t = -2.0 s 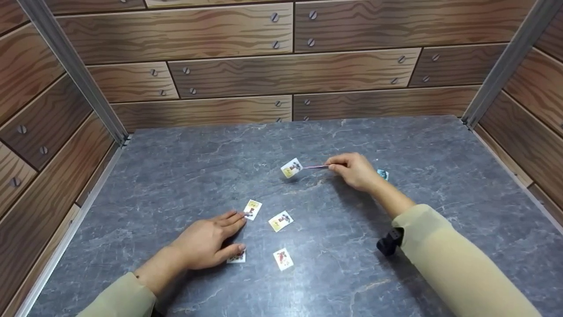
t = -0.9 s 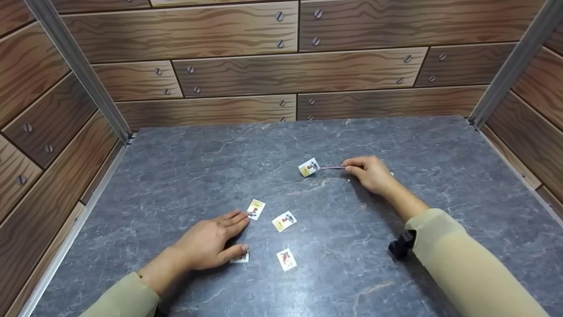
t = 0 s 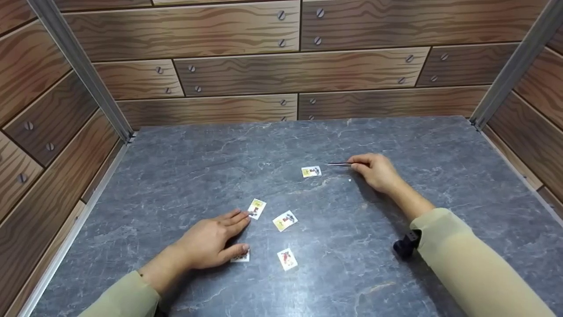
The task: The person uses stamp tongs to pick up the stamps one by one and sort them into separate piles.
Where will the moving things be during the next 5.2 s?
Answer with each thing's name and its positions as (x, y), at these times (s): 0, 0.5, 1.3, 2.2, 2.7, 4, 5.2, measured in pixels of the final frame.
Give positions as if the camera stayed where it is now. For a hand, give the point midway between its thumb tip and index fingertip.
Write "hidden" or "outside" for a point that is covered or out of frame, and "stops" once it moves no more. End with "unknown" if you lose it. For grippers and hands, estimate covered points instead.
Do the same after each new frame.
metal stamp tongs: (341, 164) (326, 165) (291, 191) (286, 195) (284, 196) stops
right hand: (356, 168) (340, 170) (306, 193) (301, 198) (301, 198) stops

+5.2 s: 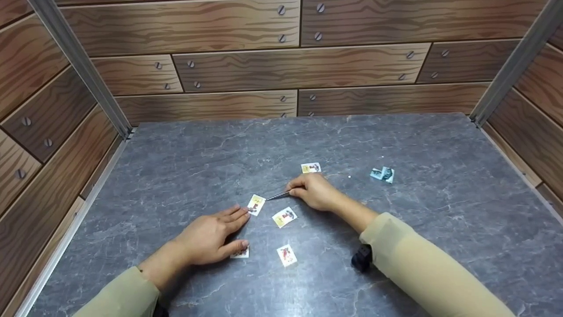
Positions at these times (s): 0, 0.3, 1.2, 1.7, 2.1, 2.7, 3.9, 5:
metal stamp tongs: (281, 195) (280, 194) (280, 193) (281, 193) (286, 187) (300, 176) (331, 164) (338, 164)
yellow and white stamp: (256, 205) (256, 205) (256, 204) (256, 202) (260, 195) (274, 182) (303, 166) (312, 164)
right hand: (297, 197) (297, 196) (298, 196) (299, 195) (304, 190) (318, 180) (348, 169) (355, 170)

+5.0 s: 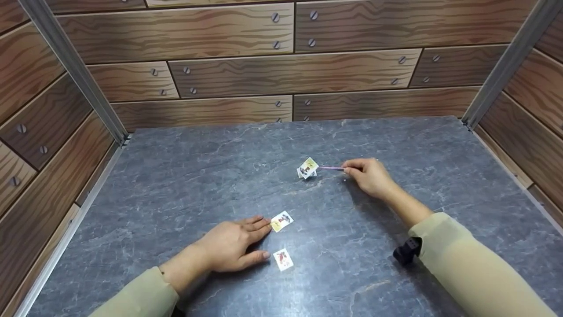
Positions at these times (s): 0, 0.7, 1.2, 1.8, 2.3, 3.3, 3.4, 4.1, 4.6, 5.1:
metal stamp tongs: (333, 168) (338, 167) (341, 167) (349, 164) (336, 172) (310, 210) stops
right hand: (350, 173) (353, 172) (356, 171) (363, 170) (352, 177) (326, 213) stops

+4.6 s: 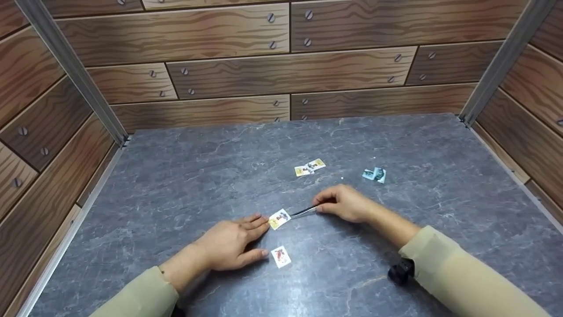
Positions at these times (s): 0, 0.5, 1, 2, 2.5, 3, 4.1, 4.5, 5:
metal stamp tongs: (305, 210) (305, 209) (305, 209) (304, 210) (305, 209) (305, 209) (305, 204) (309, 195) (323, 179)
yellow and white stamp: (279, 219) (279, 219) (279, 219) (279, 219) (279, 218) (279, 219) (279, 208) (284, 197) (296, 179)
right hand: (322, 212) (321, 212) (320, 212) (321, 211) (321, 211) (322, 211) (323, 208) (327, 200) (340, 184)

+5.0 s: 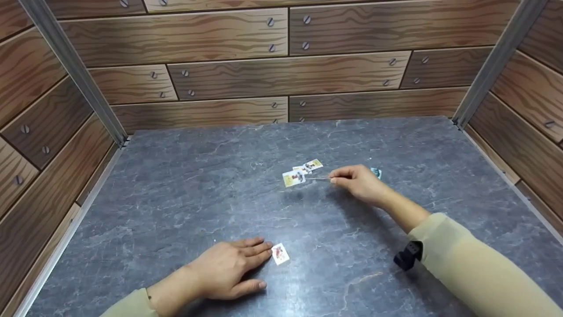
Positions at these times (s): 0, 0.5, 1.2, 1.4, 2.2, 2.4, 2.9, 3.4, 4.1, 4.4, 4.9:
metal stamp tongs: (320, 179) (334, 162) (336, 157) (334, 157) (330, 162) (330, 160) (332, 159) (319, 184) (305, 238) (303, 243) (303, 244)
yellow and white stamp: (294, 178) (308, 158) (312, 152) (310, 153) (306, 160) stops
right hand: (337, 184) (350, 168) (351, 164) (349, 164) (343, 167) (345, 166) (347, 165) (336, 189) (322, 239) (320, 243) (320, 244)

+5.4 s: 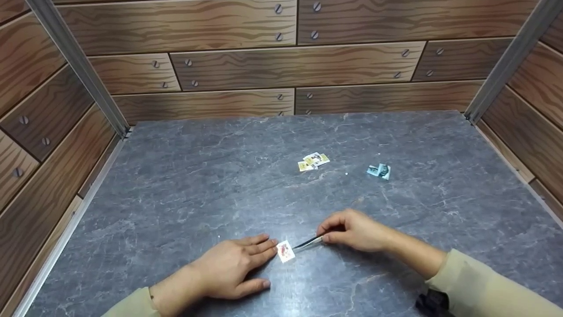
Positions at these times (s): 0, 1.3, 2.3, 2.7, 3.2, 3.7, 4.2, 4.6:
metal stamp tongs: (310, 241) (308, 244) (309, 243) (309, 243) (309, 242) (309, 237) (324, 220) (337, 203)
red and white stamp: (285, 251) (285, 251) (285, 251) (285, 250) (285, 248) (286, 242) (299, 221) (315, 201)
right hand: (327, 241) (324, 243) (324, 243) (324, 242) (325, 242) (328, 238) (341, 223) (355, 207)

